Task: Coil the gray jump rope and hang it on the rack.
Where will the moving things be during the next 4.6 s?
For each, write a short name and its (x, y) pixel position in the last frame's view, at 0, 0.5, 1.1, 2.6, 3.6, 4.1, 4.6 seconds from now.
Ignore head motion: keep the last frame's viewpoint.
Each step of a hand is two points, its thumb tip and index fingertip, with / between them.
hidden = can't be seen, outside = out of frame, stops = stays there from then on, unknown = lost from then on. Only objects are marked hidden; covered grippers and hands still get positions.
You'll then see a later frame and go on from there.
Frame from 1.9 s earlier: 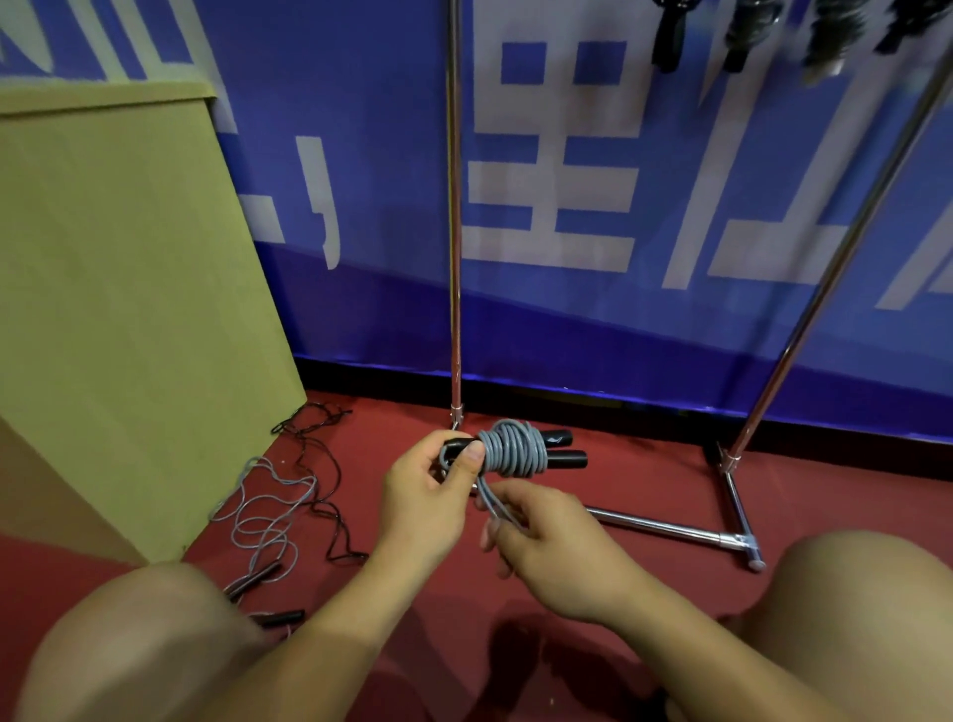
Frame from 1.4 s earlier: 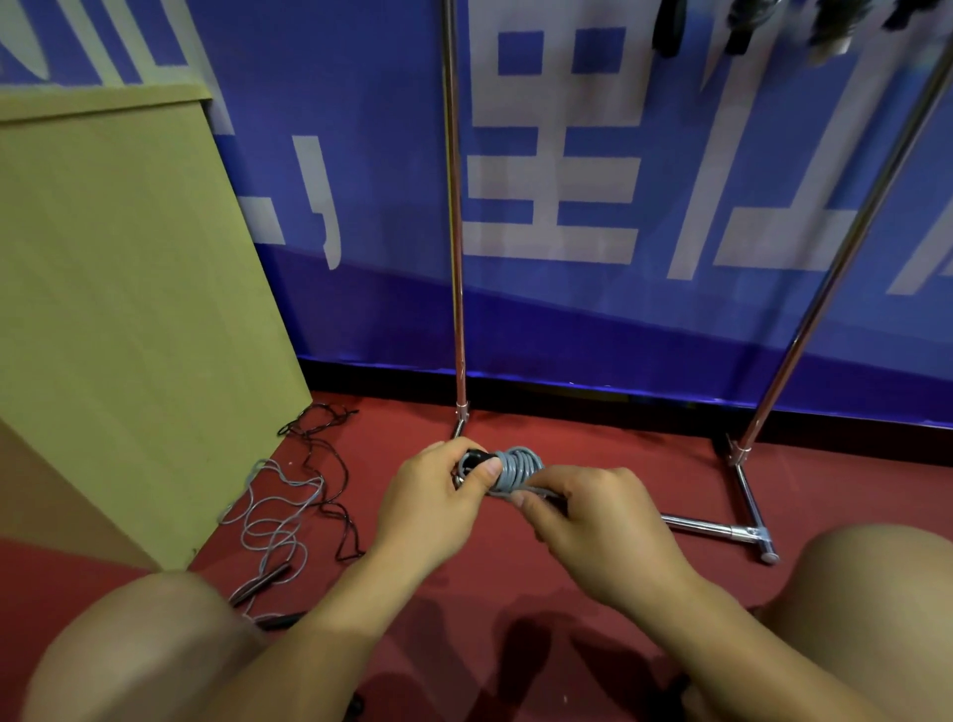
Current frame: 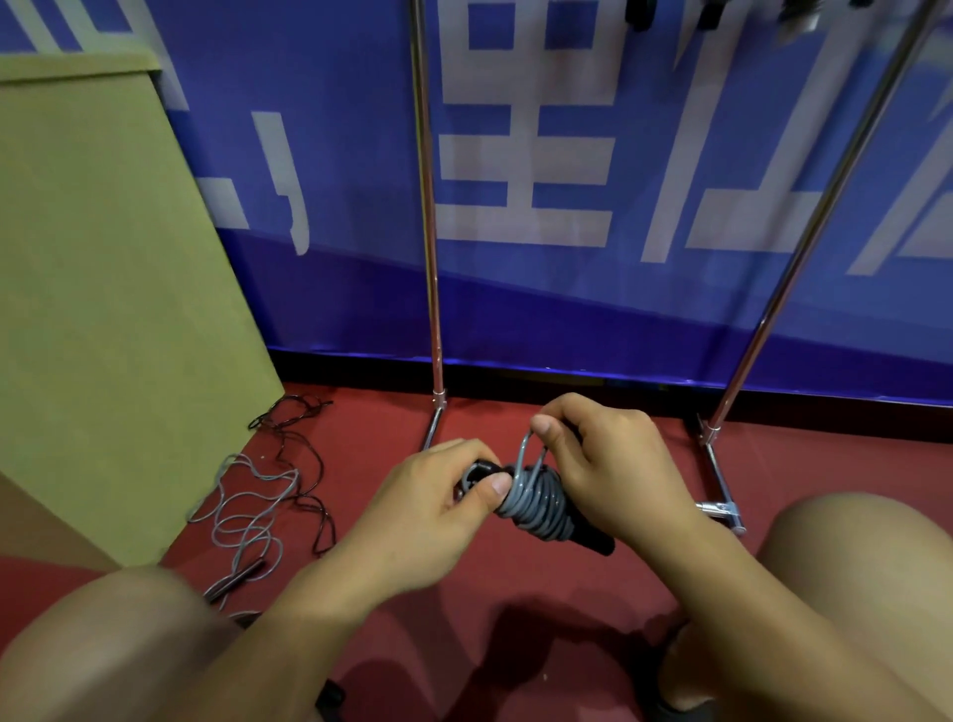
gray jump rope with black handles: (536, 502) (556, 524) (573, 538) (469, 495) (460, 494) (477, 506) (481, 513)
left hand: (505, 478)/(498, 488) (520, 498)/(523, 498) (524, 502)/(536, 503) (486, 404)/(503, 435) (490, 401)/(507, 447) (505, 421)/(526, 429) (510, 435)/(531, 435)
right hand: (535, 418)/(539, 426) (536, 418)/(547, 449) (523, 434)/(530, 480) (506, 406)/(499, 447) (500, 428)/(521, 438) (513, 416)/(524, 405) (518, 405)/(500, 413)

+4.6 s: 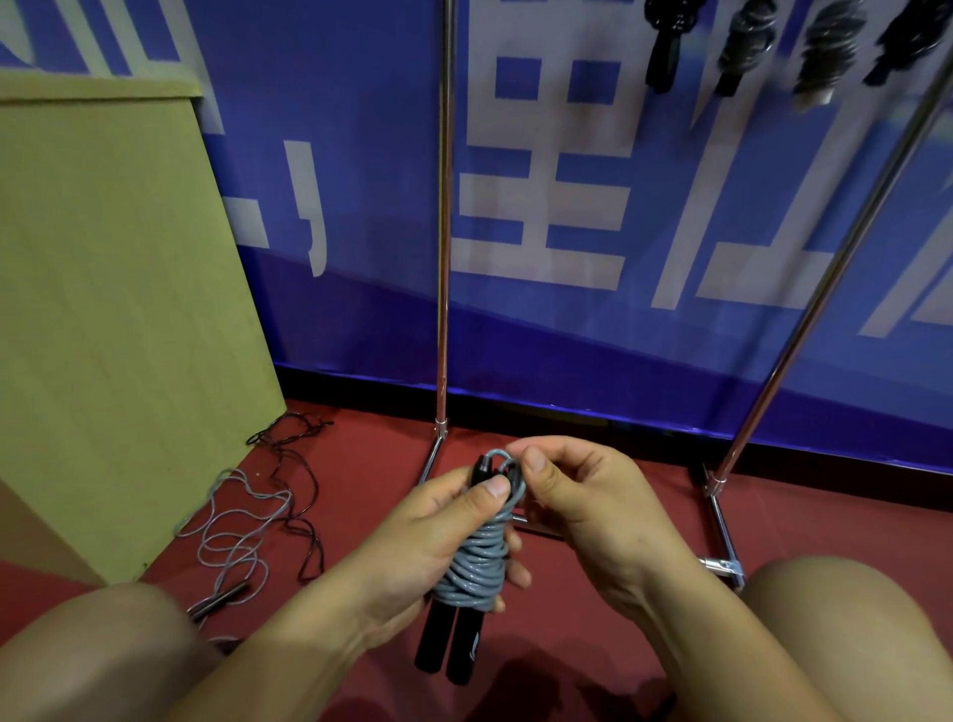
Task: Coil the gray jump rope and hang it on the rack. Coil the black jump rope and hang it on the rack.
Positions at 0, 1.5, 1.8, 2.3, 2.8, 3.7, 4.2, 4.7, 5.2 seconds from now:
gray jump rope with black handles: (475, 563) (472, 559) (494, 543) (517, 381) (568, 94) outside outside stops
left hand: (510, 482)/(532, 482) (514, 476)/(519, 491) (529, 467)/(535, 492) (551, 302)/(552, 332) outside/(610, 7) outside (535, 86)/(534, 105) (353, 472)/(354, 490) (266, 651)/(264, 673)
right hand: (521, 452)/(502, 457) (510, 451)/(504, 475) (568, 421)/(556, 455) (594, 290)/(582, 285) outside outside (588, 46)/(582, 65) (406, 436)/(413, 462) (358, 561)/(365, 584)

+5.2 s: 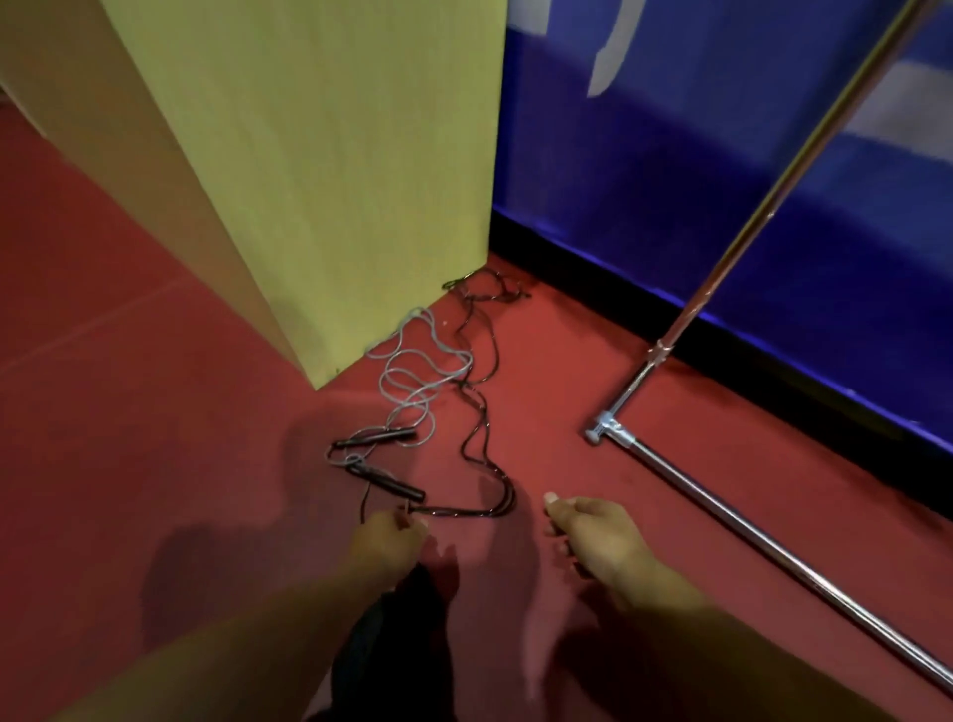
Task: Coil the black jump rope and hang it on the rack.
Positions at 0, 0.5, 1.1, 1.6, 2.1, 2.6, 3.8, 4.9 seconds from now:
black jump rope: (484, 454) (416, 513) (597, 535) (783, 452) (870, 511) outside (832, 368) (590, 268)
left hand: (423, 524)/(418, 548) (429, 541)/(401, 517) (621, 516)/(635, 504) outside outside outside outside (684, 310)/(682, 322)
right hand: (546, 495)/(549, 528) (527, 501)/(525, 529) (676, 450)/(652, 446) outside outside outside outside outside

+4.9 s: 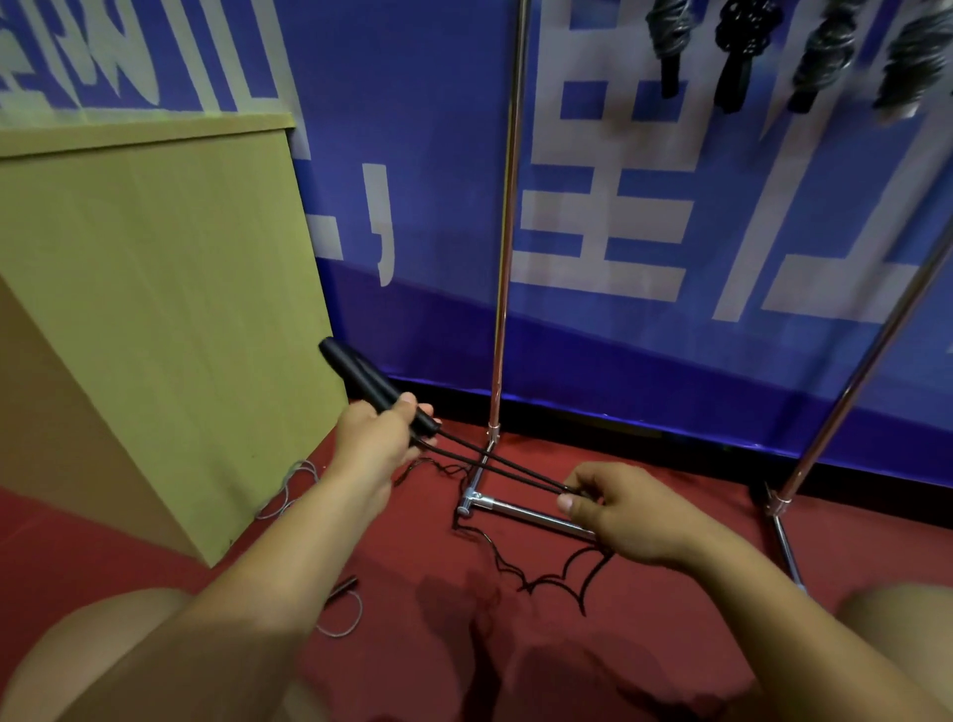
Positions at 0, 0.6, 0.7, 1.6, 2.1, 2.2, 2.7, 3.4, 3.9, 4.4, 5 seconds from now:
black jump rope: (380, 392) (425, 368) (478, 407) (563, 496) (588, 524) (582, 502) (511, 414) (478, 434) (467, 443) (551, 529) (594, 543)
left hand: (408, 398)/(413, 403) (435, 392)/(440, 403) (474, 438)/(487, 439) (572, 523)/(573, 527) (588, 566)/(609, 564) (590, 554)/(604, 543) (530, 439)/(532, 441) (482, 461)/(483, 454) (471, 468)/(460, 466) (520, 549)/(510, 541) (560, 572)/(548, 556)
right hand: (557, 496)/(569, 508) (624, 437)/(641, 463) (643, 429)/(668, 446) (638, 407)/(644, 435) (605, 424)/(618, 450) (597, 444)/(603, 456) (575, 465)/(566, 474) (546, 485)/(564, 504) (574, 471)/(597, 496) (581, 466)/(582, 481) (593, 442)/(590, 452)

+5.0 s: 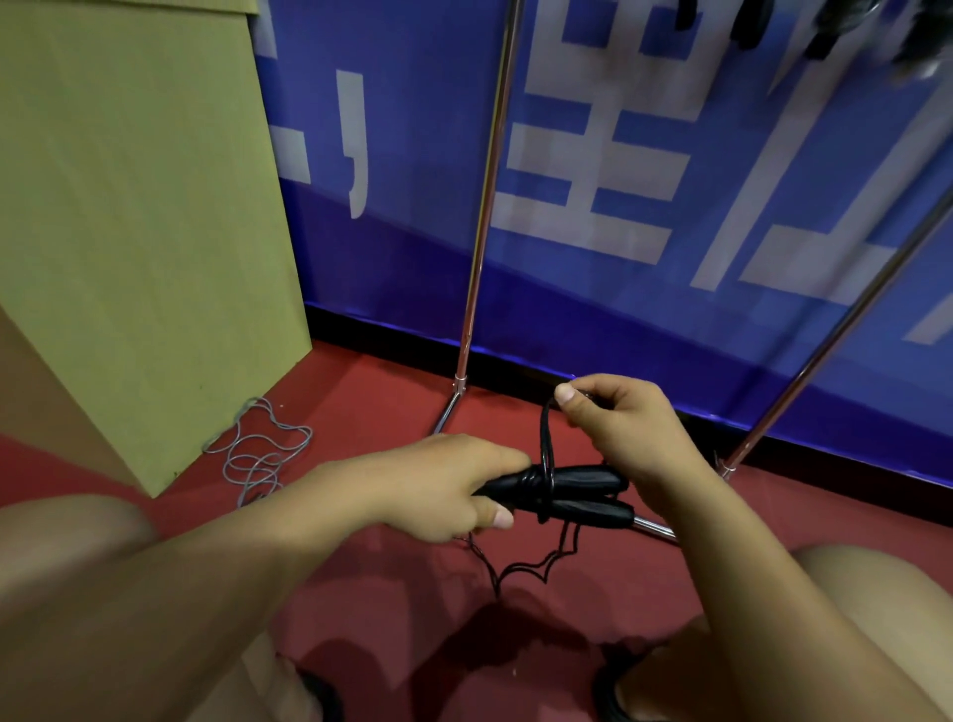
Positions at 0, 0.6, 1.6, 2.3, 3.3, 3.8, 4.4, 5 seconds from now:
black jump rope: (546, 491) (523, 389) (462, 364) (445, 370) (520, 497) (537, 450) (484, 361) (445, 339)
left hand: (510, 517)/(499, 501) (521, 441)/(541, 414) (468, 390)/(453, 383) (454, 398)/(432, 391) (493, 522)/(492, 491) (499, 471)/(491, 449) (485, 388)/(462, 375) (454, 365)/(436, 355)
right hand: (557, 390)/(553, 401) (530, 412)/(535, 440) (534, 425)/(557, 452) (540, 439)/(544, 468) (543, 426)/(543, 433) (552, 416)/(545, 415) (529, 416)/(512, 420) (512, 422)/(522, 451)

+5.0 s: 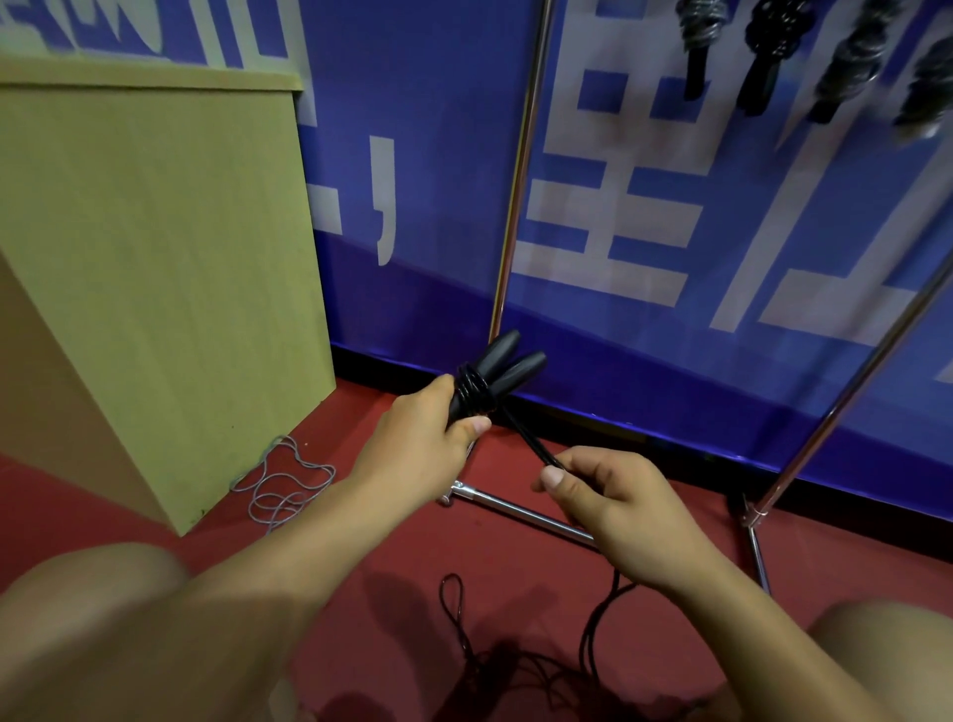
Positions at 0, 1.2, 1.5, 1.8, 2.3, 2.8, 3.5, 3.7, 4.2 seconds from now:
black jump rope: (476, 387) (527, 495) (544, 504) (554, 511) (583, 494) (531, 396) (483, 400) (497, 450) (546, 510)
left hand: (484, 411)/(467, 401) (516, 528)/(502, 506) (528, 532)/(510, 521) (535, 537)/(512, 515) (524, 505)/(549, 474) (530, 422)/(511, 403) (484, 423)/(459, 420) (494, 477)/(468, 468) (525, 536)/(504, 515)
right hand: (542, 468)/(552, 497) (574, 444)/(563, 466) (585, 437)/(578, 456) (581, 442)/(589, 449) (590, 447)/(575, 449) (576, 434)/(555, 448) (555, 463)/(548, 477) (558, 464)/(547, 478) (577, 453)/(576, 468)

